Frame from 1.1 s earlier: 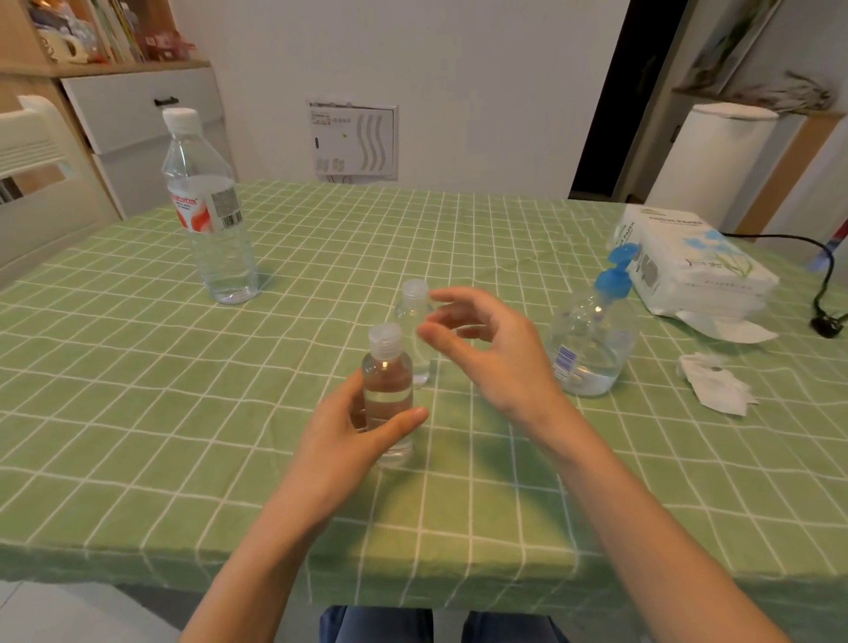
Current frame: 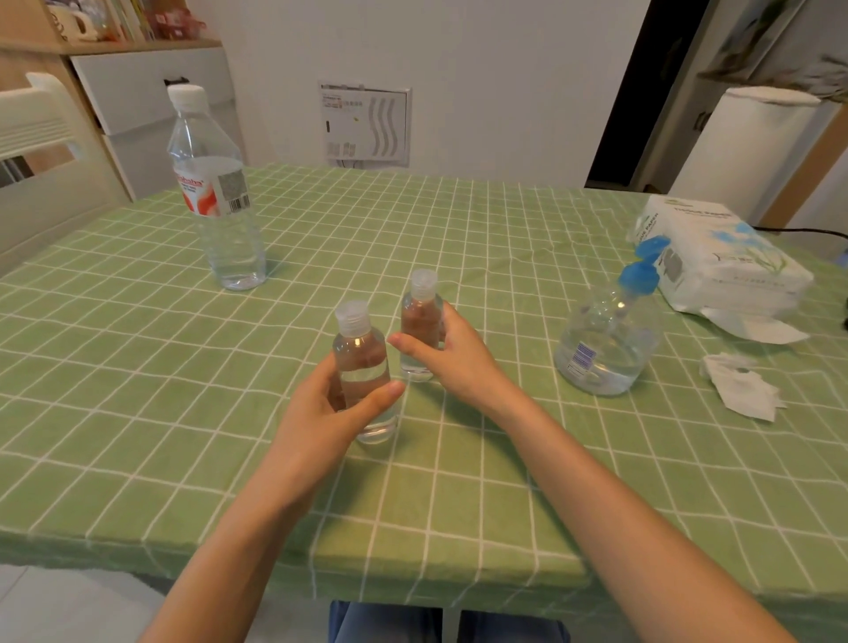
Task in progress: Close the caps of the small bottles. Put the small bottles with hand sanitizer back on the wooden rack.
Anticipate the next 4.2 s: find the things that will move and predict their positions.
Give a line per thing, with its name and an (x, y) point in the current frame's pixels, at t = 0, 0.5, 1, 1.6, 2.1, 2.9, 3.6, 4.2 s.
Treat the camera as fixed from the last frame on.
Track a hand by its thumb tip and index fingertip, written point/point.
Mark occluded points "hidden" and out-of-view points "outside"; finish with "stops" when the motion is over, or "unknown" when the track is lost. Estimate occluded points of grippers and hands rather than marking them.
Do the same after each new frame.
small clear sanitizer bottle: (363, 374) (366, 330) (370, 281) (322, 347) (365, 422) (175, 575) outside hidden
small clear sanitizer bottle: (421, 326) (428, 323) (487, 254) (621, 401) (609, 448) (504, 444) (53, 513) outside
left hand: (401, 393)/(391, 347) (390, 345)/(389, 322) (399, 286)/(400, 284) (383, 357)/(371, 350) (409, 425)/(406, 413) (238, 550)/(239, 509) outside unknown
right hand: (388, 335)/(400, 304) (393, 338)/(406, 315) (452, 254)/(463, 247) (577, 396)/(575, 387) (571, 447)/(568, 428) (464, 464)/(466, 434) outside outside

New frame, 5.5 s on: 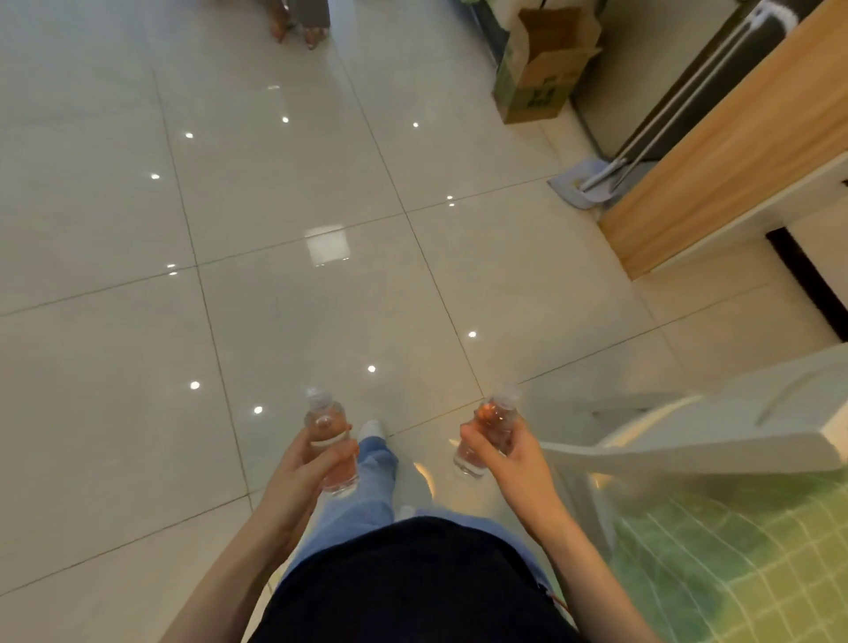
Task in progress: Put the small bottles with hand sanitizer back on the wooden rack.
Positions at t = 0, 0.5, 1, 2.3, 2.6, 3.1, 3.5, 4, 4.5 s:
small clear sanitizer bottle: (330, 443) (352, 301) (445, 193) (649, 60) (708, 58) (768, 52) (806, 29) outside outside
small clear sanitizer bottle: (486, 434) (491, 325) (554, 227) (711, 117) (774, 111) (830, 108) outside outside outside
left hand: (354, 442)/(355, 427) (377, 309)/(373, 297) (468, 204)/(463, 195) (658, 71)/(662, 68) (718, 68)/(719, 65) (777, 61)/(784, 58) (817, 36)/(812, 42) outside outside
right hand: (463, 431)/(472, 415) (466, 320)/(476, 316) (534, 222)/(544, 217) (699, 107)/(704, 114) (758, 104)/(770, 103) (818, 99)/(824, 104) (847, 73)/outside outside outside

